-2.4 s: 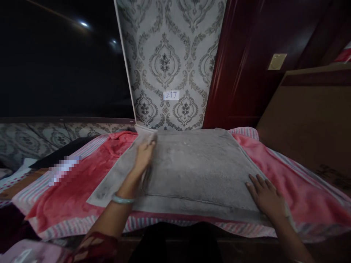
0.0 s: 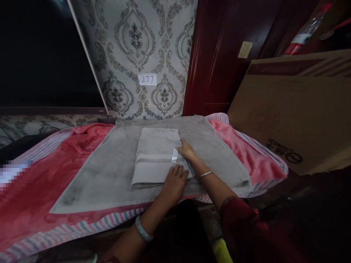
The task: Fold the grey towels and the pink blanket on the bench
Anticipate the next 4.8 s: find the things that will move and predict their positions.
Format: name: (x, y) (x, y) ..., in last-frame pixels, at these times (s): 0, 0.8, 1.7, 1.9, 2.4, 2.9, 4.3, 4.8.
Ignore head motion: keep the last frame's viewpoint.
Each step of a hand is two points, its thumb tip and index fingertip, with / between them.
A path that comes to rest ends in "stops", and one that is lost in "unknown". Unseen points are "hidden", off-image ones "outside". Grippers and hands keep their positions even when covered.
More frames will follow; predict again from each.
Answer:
grey towel with striped band: (163, 157) (162, 158) (163, 160) (163, 161) (150, 155) (145, 166) (148, 164) (151, 165)
left hand: (184, 179)/(188, 173) (145, 172)/(143, 162) (141, 176)/(135, 166) (141, 179)/(136, 165) (120, 165)/(124, 153) (81, 184)/(86, 175) (130, 166)/(138, 163) (124, 145)/(120, 139)
right hand: (177, 149)/(178, 139) (175, 150)/(175, 142) (142, 143)/(136, 146) (143, 142)/(141, 145) (139, 119)/(133, 117) (120, 151)/(118, 146) (144, 136)/(144, 130) (132, 145)/(138, 137)

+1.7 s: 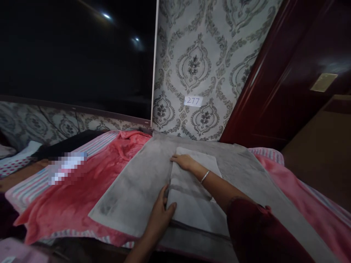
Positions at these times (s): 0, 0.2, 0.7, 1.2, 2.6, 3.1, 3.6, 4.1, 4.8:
grey towel with striped band: (200, 190) (200, 191) (194, 183) (178, 189) (183, 189) (181, 188) (182, 188) (183, 185) (182, 188)
left hand: (176, 203)/(168, 185) (174, 205)/(170, 185) (166, 187)/(169, 173) (121, 190)/(125, 180) (169, 188)/(175, 186) (158, 156)/(155, 149) (160, 154)/(157, 147) (165, 159)/(165, 155) (187, 213)/(191, 197)
right hand: (177, 160)/(170, 161) (179, 160)/(175, 162) (183, 137)/(178, 133) (155, 162)/(153, 156) (180, 153)/(180, 146) (166, 159)/(172, 152) (175, 161)/(180, 155) (245, 198)/(245, 191) (251, 212)/(245, 203)

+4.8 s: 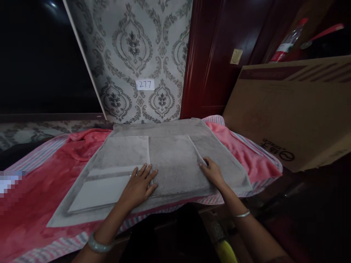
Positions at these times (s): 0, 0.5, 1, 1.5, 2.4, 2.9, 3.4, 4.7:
grey towel with striped band: (149, 168) (149, 167) (149, 168) (145, 168) (134, 167) (134, 164) (131, 165) (129, 167)
left hand: (155, 184)/(157, 172) (155, 184)/(157, 172) (155, 185)/(157, 172) (132, 165)/(138, 158) (123, 143)/(118, 144) (124, 137)/(121, 138) (122, 141)/(117, 142) (119, 163)/(109, 167)
right hand: (201, 165)/(198, 160) (200, 164)/(199, 166) (201, 166)/(200, 165) (185, 152)/(185, 148) (116, 193)/(113, 190) (111, 189)/(107, 187) (99, 204)/(103, 196) (134, 186)/(130, 179)

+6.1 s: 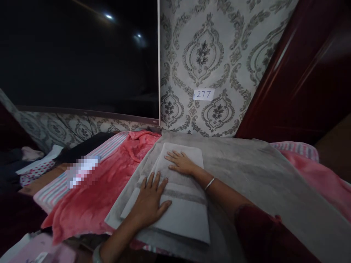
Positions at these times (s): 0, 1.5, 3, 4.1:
left hand: (168, 201)/(168, 179) (179, 227)/(179, 192) (193, 247)/(202, 209) (189, 226)/(193, 196)
right hand: (168, 167)/(165, 157) (164, 156)/(161, 150) (185, 161)/(182, 154) (209, 206)/(202, 196)

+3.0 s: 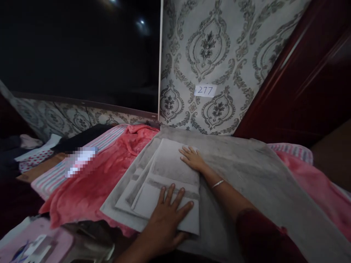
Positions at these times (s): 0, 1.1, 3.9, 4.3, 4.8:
grey towel with striped band: (170, 179) (172, 178) (195, 182) (193, 186) (194, 188)
left hand: (183, 238)/(194, 204) (181, 219)/(186, 192) (163, 171)/(160, 158) (160, 174)/(159, 161) (184, 156)/(183, 148)
right hand: (181, 158)/(179, 151) (201, 202)/(195, 192) (234, 197)/(239, 181) (238, 201)/(240, 184) (206, 162)/(205, 151)

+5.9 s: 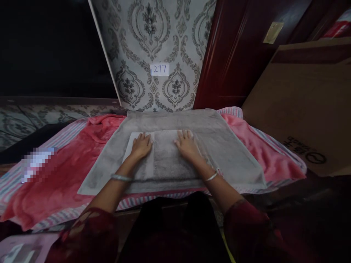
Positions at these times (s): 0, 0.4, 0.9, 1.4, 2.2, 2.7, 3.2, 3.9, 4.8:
left hand: (152, 143)/(150, 136) (152, 158)/(151, 149) (152, 158)/(151, 149) (151, 160)/(151, 151) (148, 138)/(147, 134) unknown
right hand: (174, 142)/(177, 134) (166, 163)/(169, 151) (193, 160)/(194, 150) (154, 144)/(154, 136) (155, 138)/(157, 133) (182, 138)/(185, 132) (158, 159)/(159, 149) (190, 160)/(193, 150) (190, 161)/(193, 151)

